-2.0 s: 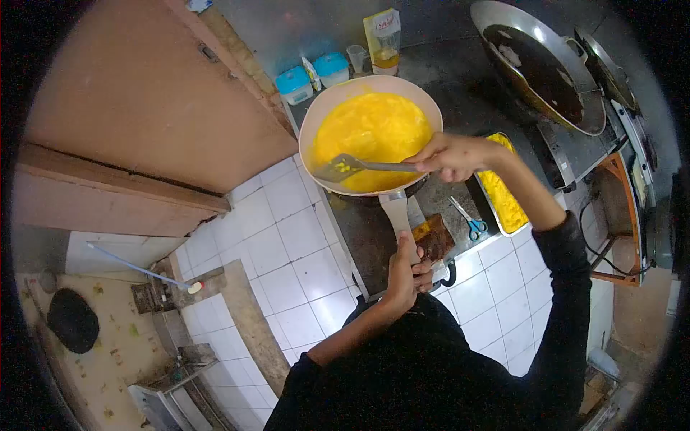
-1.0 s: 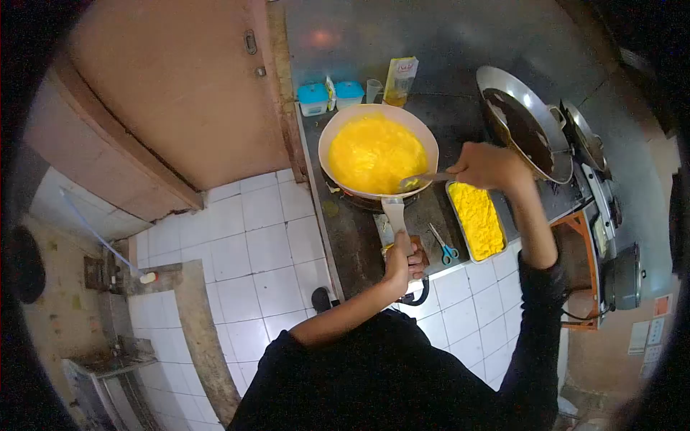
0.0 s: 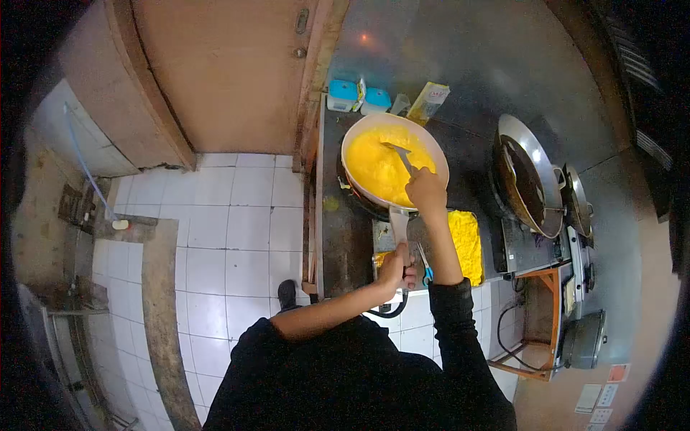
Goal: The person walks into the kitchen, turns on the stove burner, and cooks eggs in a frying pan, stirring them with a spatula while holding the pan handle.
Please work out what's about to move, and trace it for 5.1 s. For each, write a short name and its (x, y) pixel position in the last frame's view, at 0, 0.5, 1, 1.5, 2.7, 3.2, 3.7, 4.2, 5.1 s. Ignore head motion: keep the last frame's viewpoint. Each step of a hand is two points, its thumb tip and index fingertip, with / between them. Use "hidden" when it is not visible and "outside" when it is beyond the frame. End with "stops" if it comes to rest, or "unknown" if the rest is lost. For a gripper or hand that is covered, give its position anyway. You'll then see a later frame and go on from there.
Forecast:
gray spatula: (406, 163) (438, 196) (437, 183) (418, 153) (413, 167) (399, 178) (435, 215) (392, 179) (408, 194)
right hand: (416, 177)/(416, 172) (464, 212)/(470, 216) (452, 190)/(459, 195) (430, 167)/(432, 165) (422, 187)/(424, 181) (411, 195)/(409, 187) (456, 227)/(457, 218) (402, 197)/(403, 188) (426, 212)/(427, 209)

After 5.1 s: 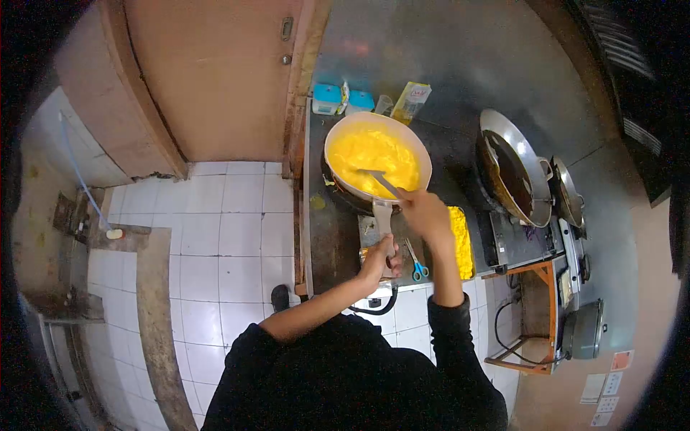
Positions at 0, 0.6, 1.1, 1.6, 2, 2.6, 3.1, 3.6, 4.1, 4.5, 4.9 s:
gray spatula: (388, 185) (378, 180) (385, 150) (386, 176) (425, 202) (404, 154) (396, 178) (418, 190) (412, 152) (393, 158) (423, 189)
right hand: (407, 201)/(408, 199) (401, 193)/(396, 191) (392, 167)/(397, 166) (396, 193)/(395, 187) (445, 210)/(448, 207) (412, 172)/(414, 170) (409, 189)/(412, 190) (434, 195)/(445, 198) (427, 165)/(433, 169) (402, 170)/(410, 173) (449, 201)/(448, 192)

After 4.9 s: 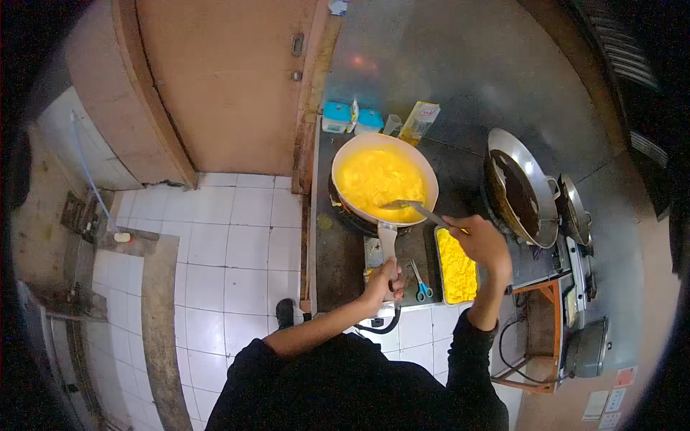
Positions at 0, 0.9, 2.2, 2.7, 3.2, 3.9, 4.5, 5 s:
gray spatula: (427, 214) (390, 167) (404, 185) (391, 193) (423, 230) (391, 171) (396, 206) (419, 210)
right hand: (453, 227)/(452, 217) (396, 189)/(402, 187) (416, 201)/(419, 200) (402, 207)/(407, 210) (441, 237)/(442, 233) (404, 190)/(405, 183) (412, 219)/(412, 214) (435, 223)/(437, 219)

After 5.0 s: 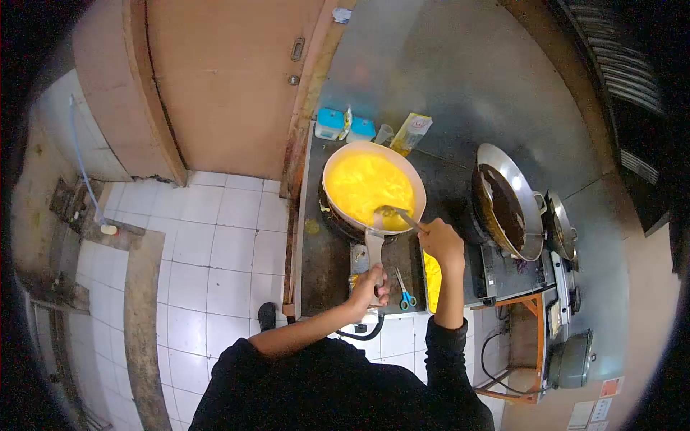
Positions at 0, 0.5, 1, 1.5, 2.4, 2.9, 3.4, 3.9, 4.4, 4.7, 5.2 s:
gray spatula: (406, 219) (405, 178) (401, 213) (391, 215) (385, 216) (393, 231) (374, 188) (381, 198) (418, 235) (410, 222) (410, 179)
right hand: (422, 232)/(424, 228) (412, 194)/(417, 195) (419, 227)/(421, 226) (402, 228)/(405, 226) (400, 234)/(402, 229) (411, 247)/(410, 236) (384, 208)/(386, 201) (391, 217)/(393, 212) (438, 255)/(436, 244) (424, 237)/(427, 238) (419, 199)/(422, 195)

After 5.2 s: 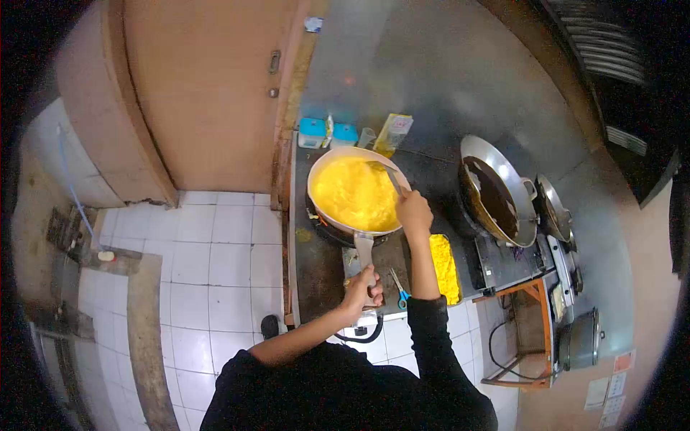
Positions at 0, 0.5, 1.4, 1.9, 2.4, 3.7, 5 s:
gray spatula: (392, 179) (383, 217) (381, 183) (372, 212) (376, 225) (383, 220) (368, 198)
right hand: (403, 197)/(406, 193) (400, 232)/(402, 228) (388, 203)/(390, 194) (389, 228)/(387, 220) (395, 236)/(394, 230) (399, 237)/(398, 231) (379, 214)/(380, 205)

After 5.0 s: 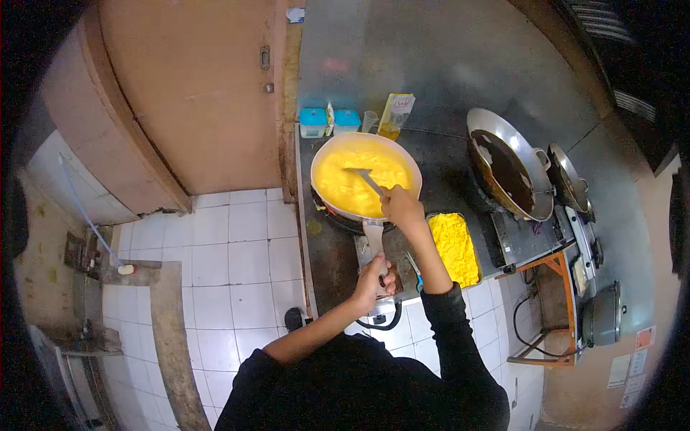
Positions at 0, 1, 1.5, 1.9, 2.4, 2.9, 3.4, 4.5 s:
beige frying pan: (367, 177) (369, 177) (371, 177) (369, 176) (370, 177) (385, 179) (406, 192) (397, 183)
gray spatula: (372, 183) (360, 189) (372, 178) (414, 209) (381, 184) (386, 185) hidden (398, 190)
right hand: (385, 199)/(385, 190) (375, 206)/(382, 204) (382, 192)/(385, 188) (437, 221)/(434, 214) (390, 203)/(391, 199) (388, 207)/(389, 201) (420, 232)/(424, 228) (399, 205)/(397, 202)

